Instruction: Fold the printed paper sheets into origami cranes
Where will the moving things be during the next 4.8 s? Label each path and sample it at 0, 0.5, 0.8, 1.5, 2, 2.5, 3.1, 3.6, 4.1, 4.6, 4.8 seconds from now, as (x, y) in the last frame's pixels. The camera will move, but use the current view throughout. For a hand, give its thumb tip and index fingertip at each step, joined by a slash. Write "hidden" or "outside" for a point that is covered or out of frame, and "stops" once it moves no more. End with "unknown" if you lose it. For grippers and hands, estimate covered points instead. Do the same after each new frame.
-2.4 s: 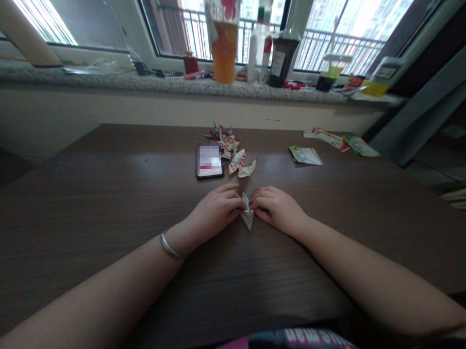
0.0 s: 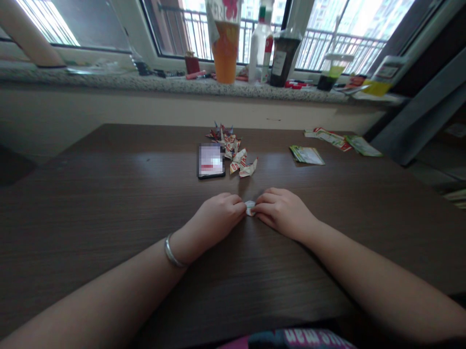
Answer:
left hand: (242, 212)/(241, 214) (244, 213)/(240, 214) (244, 213)/(241, 215) (237, 218)/(241, 220) (238, 219)/(248, 216) (241, 220)/(246, 219) (242, 220)/(246, 219) (243, 221)/(242, 221) (239, 223)/(248, 220) (244, 219)/(254, 216) (244, 223)/(253, 216)
right hand: (256, 215)/(253, 213) (255, 213)/(257, 213) (254, 213)/(256, 213) (256, 212)/(256, 214) (255, 211)/(258, 211) (255, 211)/(257, 212) (256, 213)/(255, 216) (257, 216)/(256, 217) (264, 221)/(254, 219) (260, 220)/(256, 215) (262, 209)/(257, 207)

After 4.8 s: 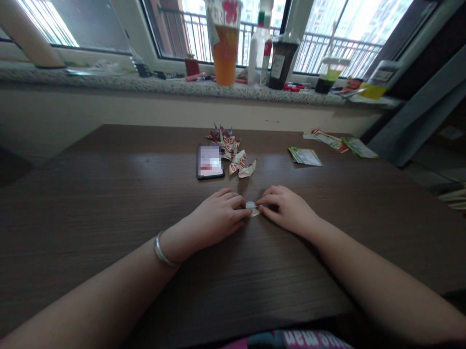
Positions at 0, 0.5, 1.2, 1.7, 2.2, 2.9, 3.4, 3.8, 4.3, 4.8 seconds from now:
left hand: (243, 222)/(252, 215) (245, 217)/(251, 216) (248, 219)/(248, 212) (245, 213)/(244, 211) (245, 214)/(243, 216) (237, 221)/(247, 218) (237, 222)/(247, 218) (239, 221)/(247, 218) (238, 222)/(246, 219) (242, 219)/(246, 217)
right hand: (261, 208)/(256, 207) (261, 208)/(257, 210) (258, 215)/(253, 212) (253, 215)/(254, 214) (253, 212)/(255, 214) (253, 212)/(255, 214) (255, 212)/(257, 213) stops

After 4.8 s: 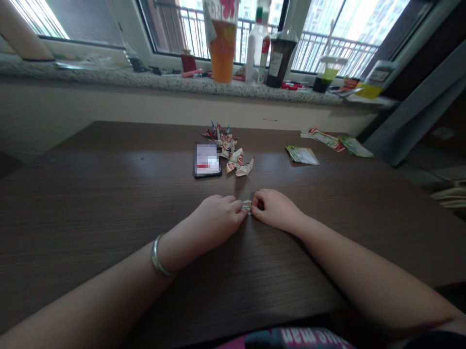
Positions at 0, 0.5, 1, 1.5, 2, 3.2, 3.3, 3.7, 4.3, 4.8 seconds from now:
left hand: (238, 218)/(243, 216) (238, 216)/(245, 213) (239, 215)/(250, 213) (228, 220)/(247, 218) (229, 219)/(247, 218) (236, 219)/(244, 215) (235, 219)/(243, 216) (234, 218)/(244, 217) (241, 217)/(245, 199) (238, 216)/(244, 200)
right hand: (254, 209)/(256, 211) (257, 210)/(253, 212) (257, 211)/(254, 212) (260, 214)/(252, 214) (258, 213)/(251, 214) (255, 206)/(251, 195) (253, 206)/(249, 195) (254, 206)/(249, 202) (252, 209)/(252, 209) (251, 208)/(250, 202)

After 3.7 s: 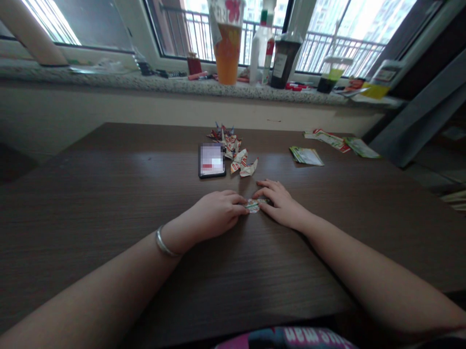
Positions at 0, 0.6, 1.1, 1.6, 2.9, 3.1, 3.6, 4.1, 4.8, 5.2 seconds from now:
left hand: (240, 215)/(249, 214) (246, 214)/(250, 197) (243, 213)/(250, 197) (243, 210)/(250, 201) (247, 214)/(252, 212) (249, 215)/(252, 213) (249, 217)/(251, 216) (247, 219)/(257, 214) (243, 218)/(255, 213) (244, 216)/(256, 212)
right hand: (259, 204)/(254, 200) (257, 207)/(257, 206) (257, 205)/(256, 200) (260, 207)/(261, 207) stops

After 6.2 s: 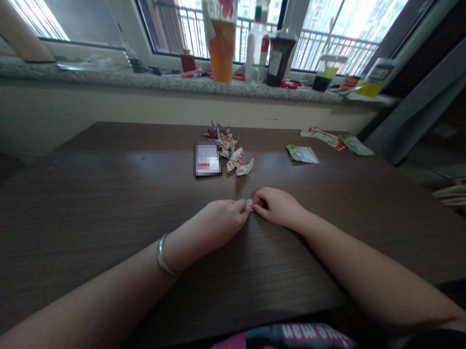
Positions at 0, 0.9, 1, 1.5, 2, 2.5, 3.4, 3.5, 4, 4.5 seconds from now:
left hand: (239, 216)/(247, 212) (238, 220)/(246, 216) (237, 221)/(247, 216) (238, 220)/(245, 219) (238, 221)/(244, 220) (241, 217)/(244, 215) (246, 214)/(245, 213) (247, 213)/(247, 211) (250, 214)/(248, 209) (245, 213)/(242, 215)

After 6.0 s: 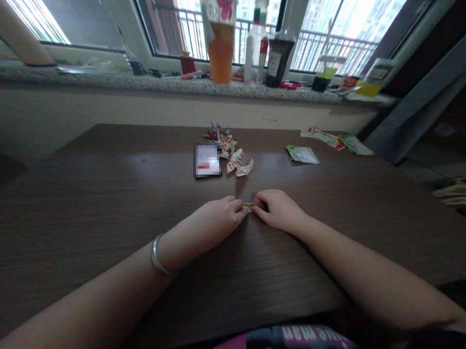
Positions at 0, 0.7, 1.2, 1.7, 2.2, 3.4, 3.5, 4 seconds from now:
left hand: (236, 219)/(246, 215) (238, 218)/(246, 215) (239, 219)/(248, 216) (238, 220)/(239, 220) (232, 220)/(242, 219) (244, 212)/(248, 210) stops
right hand: (254, 208)/(258, 211) (253, 208)/(257, 210) (256, 211)/(253, 213) (259, 214)/(255, 216) (261, 216)/(253, 216) (255, 209)/(251, 209) (254, 208)/(252, 209) (253, 205)/(253, 207)

